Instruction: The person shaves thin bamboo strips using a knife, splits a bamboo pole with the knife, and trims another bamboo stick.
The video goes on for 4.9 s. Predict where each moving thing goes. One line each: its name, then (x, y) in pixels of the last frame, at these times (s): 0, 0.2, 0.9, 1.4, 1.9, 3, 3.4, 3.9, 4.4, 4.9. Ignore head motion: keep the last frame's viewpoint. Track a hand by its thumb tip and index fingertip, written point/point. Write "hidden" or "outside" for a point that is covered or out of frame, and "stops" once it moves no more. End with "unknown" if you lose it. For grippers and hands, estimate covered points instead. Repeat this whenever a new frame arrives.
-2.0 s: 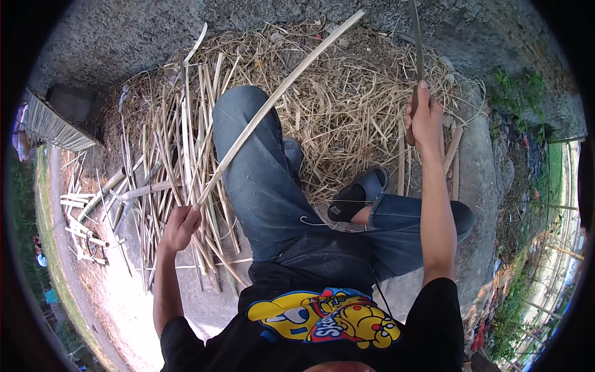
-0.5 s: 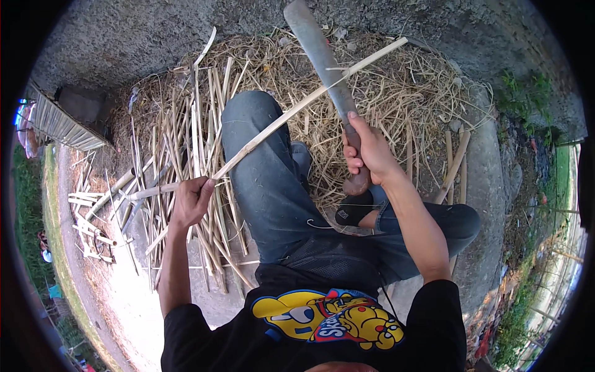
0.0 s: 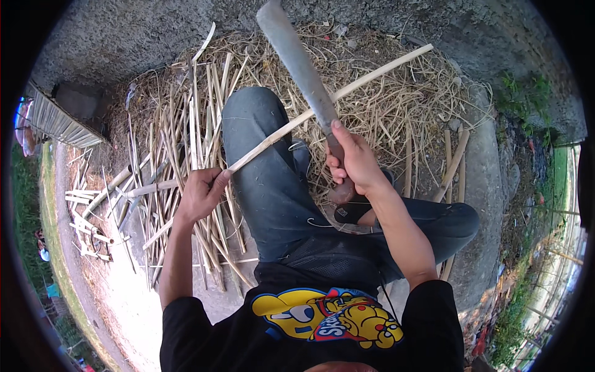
machete with wooden handle: (314, 91) (287, 110) (307, 91) (289, 100) (310, 100) (261, 121) (276, 113) (443, 70) (288, 101) (443, 59)
long thin bamboo strip: (284, 131) (285, 140) (283, 134) (282, 132) (293, 126) (265, 140) (267, 132) (262, 138) (264, 134) (243, 161)
left hand: (229, 167)/(217, 183) (246, 163)/(233, 180) (237, 171)/(228, 200) (241, 173)/(230, 202) (249, 174)/(238, 203) (224, 175)/(219, 169) (228, 174)/(223, 168) (197, 202)/(194, 194) (205, 188)/(201, 180) (175, 216)/(173, 210)
right hand: (337, 119)/(331, 149) (316, 134)/(313, 165) (325, 127)/(319, 159) (322, 131)/(316, 167) (349, 120)/(336, 155) (300, 162)/(320, 145) (313, 132)/(335, 120) (443, 88)/(432, 106) (323, 137)/(342, 127) (439, 79)/(444, 90)

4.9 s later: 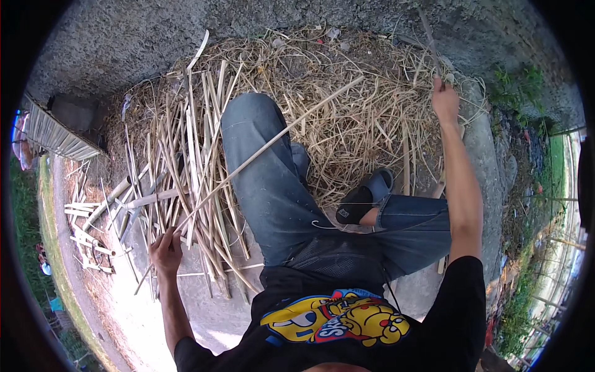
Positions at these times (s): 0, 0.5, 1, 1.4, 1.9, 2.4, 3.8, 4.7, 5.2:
machete with wooden handle: (434, 56) (339, 79) (426, 81) (405, 83) (365, 85) (368, 88) (315, 120) (356, 95) (400, 85)
long thin bamboo strip: (242, 167) (247, 158) (246, 167) (249, 154) (248, 154) (255, 147) (279, 150) (286, 140) (303, 138)
fine bamboo sliver: hidden hidden hidden hidden hidden hidden hidden (369, 103) (389, 140)
left hand: (177, 226)/(175, 221) (188, 212)/(187, 208) (186, 235)/(183, 246) (201, 218)/(203, 228) (202, 202)/(197, 207) (210, 187)/(206, 188) (254, 167)/(243, 173) (256, 161)/(247, 161) (276, 162)/(271, 151)
right hand: (431, 76)/(436, 87) (364, 113)/(378, 118) (425, 90)/(428, 105) (408, 110)/(399, 123) (378, 113)/(369, 127) (367, 109)/(358, 131) (331, 133)/(320, 160) (347, 134)/(342, 147) (343, 117)/(361, 119)

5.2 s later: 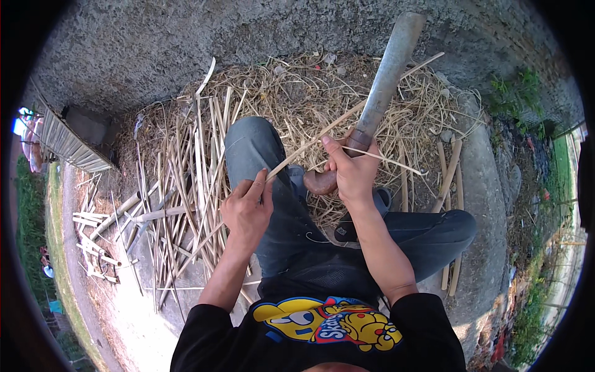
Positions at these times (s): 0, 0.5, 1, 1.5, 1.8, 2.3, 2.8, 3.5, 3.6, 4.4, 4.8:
machete with wooden handle: (377, 102) (376, 118) (430, 104) (408, 70) (379, 65) (381, 89) (379, 143) (408, 141) (388, 139) (400, 144) (370, 134)
long thin bamboo strip: (293, 156) (265, 146) (130, 56) (337, 62) (353, 67) (339, 74) (329, 85) (332, 89) (335, 86) (321, 80) (323, 83)
fine bamboo sliver: (370, 154) (369, 210) hidden hidden hidden hidden hidden hidden hidden hidden hidden
left hand: (270, 178)/(265, 168) (264, 155)/(257, 155) (147, 58)/(150, 49) (347, 102)/(349, 101) (342, 130)/(348, 121) (339, 65)/(344, 57) (325, 73)/(325, 69) (328, 77)/(329, 73) (332, 78)/(333, 74) (324, 78)/(323, 74) (323, 78)/(321, 72)
right hand: (326, 136)/(344, 137) (326, 184)/(344, 179) (389, 152)/(413, 139) (362, 111)/(380, 98) (347, 102)/(362, 100) (367, 115)/(371, 125) (372, 182)/(376, 189) (389, 178)/(392, 188) (380, 180)/(384, 186) (385, 189)/(390, 196) (373, 188)/(380, 191)

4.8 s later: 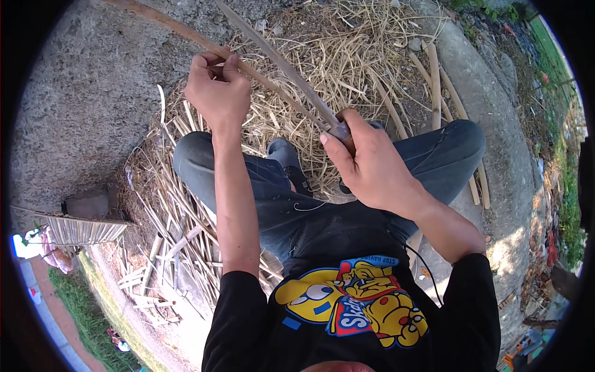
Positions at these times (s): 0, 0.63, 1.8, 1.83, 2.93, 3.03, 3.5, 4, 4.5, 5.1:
machete with wooden handle: (297, 82) (323, 122) (220, 90) (204, 107) (512, 90) (505, 109) (440, 163) (434, 147) (468, 124) hidden
long thin bamboo strip: (232, 60) (223, 63) (129, 147) (128, 148) hidden hidden hidden hidden hidden hidden
thick hollow bamboo pole: (436, 121) (436, 121) (436, 121) (436, 121) (436, 121) (436, 121) (436, 121) (446, 170) (459, 151) outside
left hand: (229, 55)/(225, 51) (224, 61)/(220, 62) (72, 235)/(92, 214) (73, 235)/(93, 213) (223, 217)/(206, 212) (245, 217)/(235, 206) (238, 206)/(228, 199) (241, 204)/(233, 198) (181, 172)/(177, 166) unknown
right hand: (327, 137)/(341, 136) (338, 149)/(349, 144) (265, 131)/(277, 117) (258, 140)/(267, 123) (493, 114)/(498, 123) (485, 131)/(489, 139) (423, 182)/(430, 188) (423, 178)/(433, 179) (443, 162)/(455, 160) outside

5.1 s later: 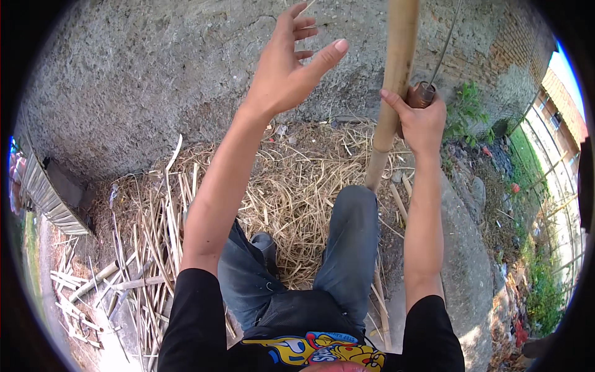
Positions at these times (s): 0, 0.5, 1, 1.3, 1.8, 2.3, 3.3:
machete with wooden handle: (441, 60) (354, 75) (405, 72) (497, 79) (462, 71) (466, 85) (427, 145)
thick hollow bamboo pole: (394, 84) (296, 38) (271, 34) (288, 78) (279, 98) (281, 101) (311, 109)
left hand: (341, 43)/(306, 7) (320, 18)/(300, 17) (289, 4)/(270, 3) (305, 74)/(290, 67) (302, 99)/(295, 89) (300, 102)/(295, 94) (326, 117)/(325, 102)
right hand: (385, 91)/(410, 100) (328, 103)/(338, 109) (393, 110)/(396, 122) (493, 147)/(448, 152) (482, 246)/(441, 261) (496, 267)/(453, 269) (467, 220)/(448, 250)

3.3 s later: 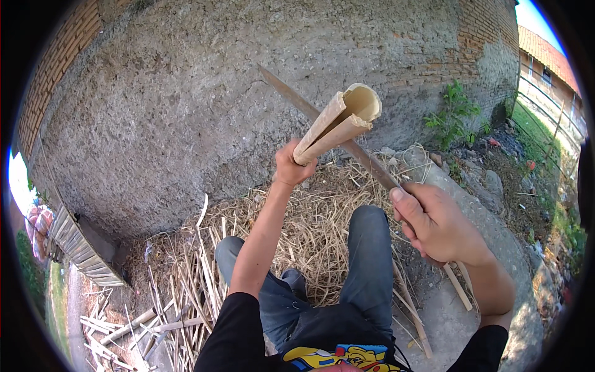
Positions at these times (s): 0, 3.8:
machete with wooden handle: (351, 147) (243, 64)
thick hollow bamboo pole: (307, 152) (287, 110)
left hand: (313, 154)/(309, 143) (216, 82)/(192, 82)
right hand: (397, 184)/(407, 218) (470, 117)/(473, 141)

